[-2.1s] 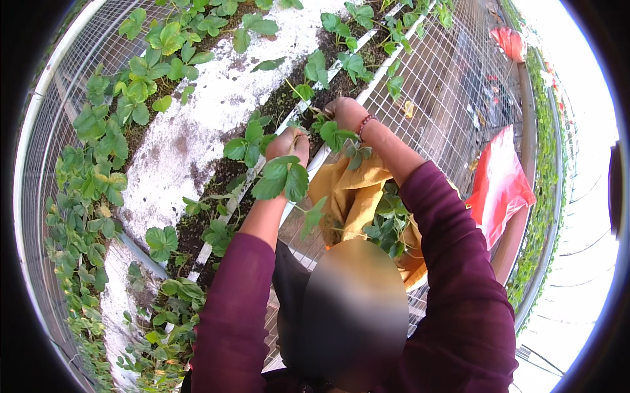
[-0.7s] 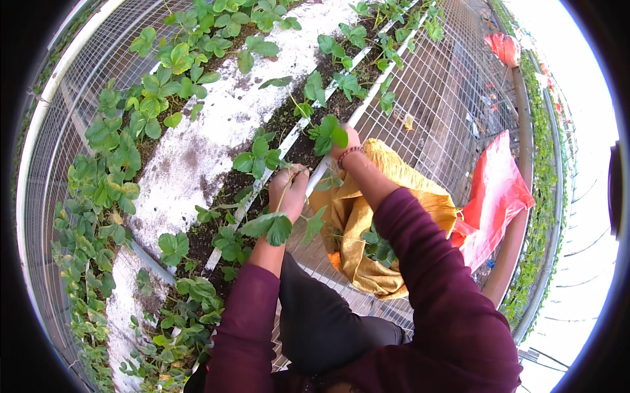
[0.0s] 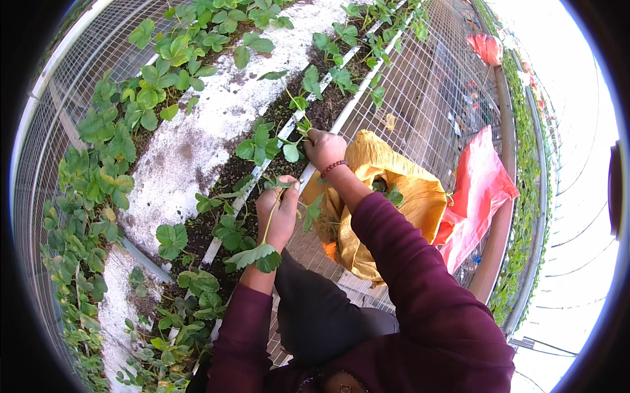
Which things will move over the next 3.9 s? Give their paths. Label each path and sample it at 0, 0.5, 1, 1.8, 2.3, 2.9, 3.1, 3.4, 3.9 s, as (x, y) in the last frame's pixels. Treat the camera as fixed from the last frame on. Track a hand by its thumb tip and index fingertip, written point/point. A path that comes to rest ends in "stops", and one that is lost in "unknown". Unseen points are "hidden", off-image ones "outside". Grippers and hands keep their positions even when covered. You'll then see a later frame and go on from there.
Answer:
long-stemmed dark green strawberry leaf: (256, 256) (248, 252) (403, 215) hidden hidden hidden hidden hidden hidden
bright green strawberry leaf sprig: (295, 147) (303, 139) (416, 232) (368, 258) stops
left hand: (295, 184)/(298, 186) (287, 186)/(289, 187) (398, 231)/(395, 209) (232, 328)/(224, 316) (203, 348)/(198, 342) (214, 357)/(209, 351) (208, 363)/(203, 357) (213, 356)/(208, 349) (211, 346)/(206, 338)
right hand: (305, 140)/(313, 142) (310, 146)/(315, 146) (418, 201)/(417, 190) (318, 189)/(317, 190) (275, 166)/(273, 151) (272, 150)/(271, 147) (251, 179)/(251, 178) (252, 172)/(251, 171) (369, 230)/(369, 206)

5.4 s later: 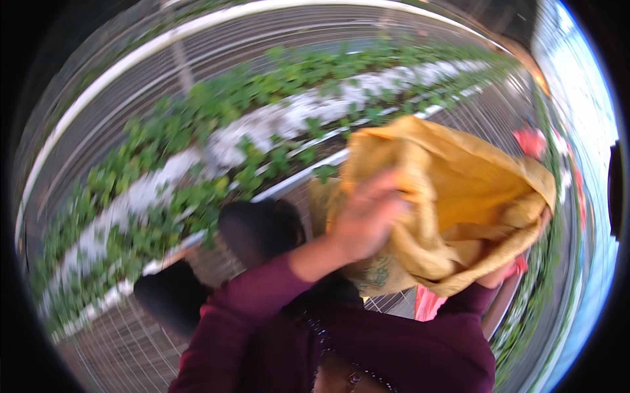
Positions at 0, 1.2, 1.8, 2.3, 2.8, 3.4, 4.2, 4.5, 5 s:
yellow woven sack: (438, 206) (302, 252) stops
bunch of old strawberry leaves and stems: hidden hidden (192, 174) (192, 174) (192, 174) (197, 172) (202, 153) (216, 167) (206, 176)
large pale green strawberry leaf: hidden hidden hidden hidden (203, 190) (203, 190) (203, 190) (205, 173) (203, 178)
left hand: (392, 205)/(407, 190) (211, 231)/(208, 224) (212, 218)/(209, 212) (214, 206)/(208, 192) (224, 204)/(224, 193) (217, 206)/(219, 196) (218, 210)/(217, 197) (212, 198)/(212, 193) (207, 195)/(209, 194)
right hand: (512, 200)/(498, 184) (220, 202)/(209, 194) (208, 210)/(212, 204) (230, 135)/(231, 133) (221, 194)/(225, 188) (221, 192)/(225, 189) (220, 172)/(224, 172) (236, 190)/(238, 186) (226, 194)/(227, 191)

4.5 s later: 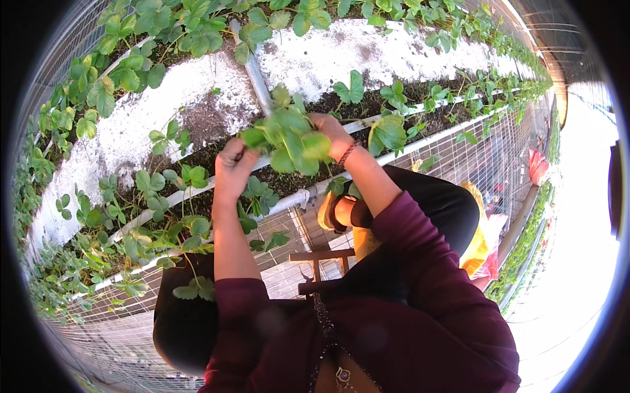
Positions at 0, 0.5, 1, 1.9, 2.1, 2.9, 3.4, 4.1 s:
bunch of old strawberry leaves and stems: (286, 104) (265, 120) (269, 109) (279, 113) (265, 116) (272, 123) (279, 118) (275, 123)
large pale green strawberry leaf: (295, 142) (285, 150) (287, 158) (294, 176) (247, 123) (192, 136) (201, 132) (210, 172)
left hand: (255, 149)/(255, 137) (244, 138)/(247, 136) (257, 150)/(252, 139) (240, 160)/(235, 142) (218, 134)/(219, 126) (195, 135)/(205, 137) (201, 138)/(211, 140) (246, 156)/(239, 154)
right hand: (295, 137)/(296, 129) (279, 144)/(279, 136) (289, 121)/(286, 120) (268, 138)/(266, 132) (259, 137)/(257, 134) (269, 149)/(271, 141) (272, 142)/(273, 135) (267, 145)/(267, 134)

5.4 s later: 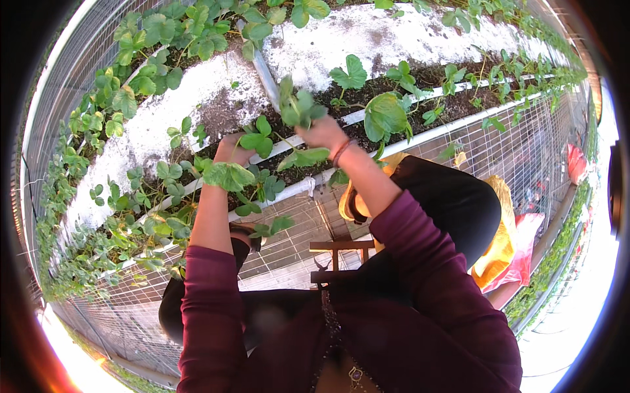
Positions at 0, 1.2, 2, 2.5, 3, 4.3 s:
bunch of old strawberry leaves and stems: (299, 106) (304, 109) (295, 102) (307, 88) (299, 89) (295, 106)
large pale green strawberry leaf: (226, 175) (282, 174) hidden hidden hidden hidden
left hand: (256, 147)/(254, 143) (277, 136)/(280, 130) (274, 125)/(276, 122) (289, 127)/(288, 120) (286, 129)/(282, 127) (250, 120)/(244, 117)
right hand: (290, 132)/(295, 127) (289, 127)/(290, 123) (296, 116)/(304, 119) (309, 110)/(316, 112) (306, 112)/(314, 114) (294, 125)/(289, 115)

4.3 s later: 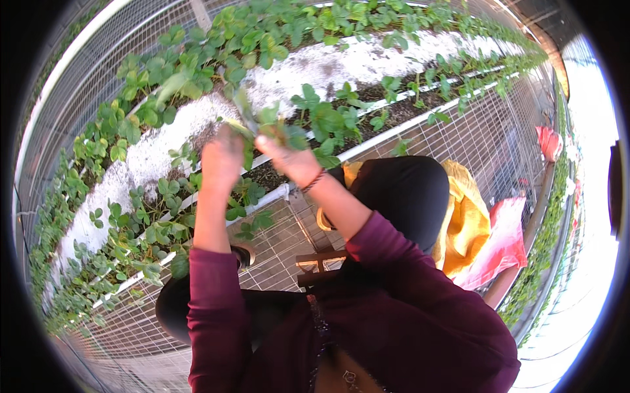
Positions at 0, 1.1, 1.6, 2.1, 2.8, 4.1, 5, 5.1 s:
small dark green strawberry sprig: hidden (244, 190) (244, 190) (244, 190) (244, 182) (234, 180) (257, 182) (254, 184)
left hand: (235, 137)/(230, 136) (265, 222)/(256, 209) (283, 207)/(263, 188) (266, 209)/(251, 198) (264, 212)/(256, 200) (260, 210)/(253, 199) (240, 203)/(240, 186) (239, 198)/(243, 184)
right hand: (267, 135)/(264, 132) (417, 216)/(417, 214) (315, 168)/(310, 160) (255, 176)/(259, 174) (260, 179)/(257, 177) (250, 183)/(253, 178) (270, 182)/(264, 176) (263, 196)/(262, 184)

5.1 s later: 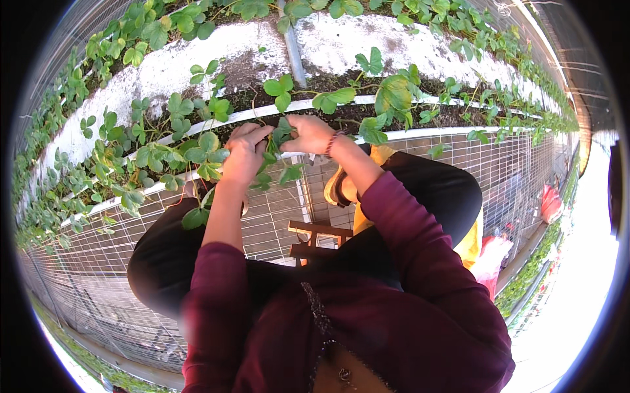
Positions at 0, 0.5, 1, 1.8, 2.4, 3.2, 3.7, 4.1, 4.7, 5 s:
small dark green strawberry sprig: (282, 132) (284, 121) (435, 120) hidden hidden hidden hidden hidden hidden hidden
left hand: (257, 142)/(267, 128) (261, 140)/(266, 129) (248, 139)/(249, 124) (158, 139)/(153, 118) (210, 131)/(203, 128) (206, 125)/(204, 121) (212, 137)/(212, 125) (209, 123)/(210, 113) (214, 120)/(212, 120) (209, 114)/(208, 117)
right hand: (284, 148)/(286, 134) (279, 132)/(282, 126) (408, 122)/(407, 107) (495, 192)/(496, 193) (231, 122)/(240, 112) (224, 119)/(228, 114) (223, 103)/(217, 102) (223, 103)/(228, 107) stops

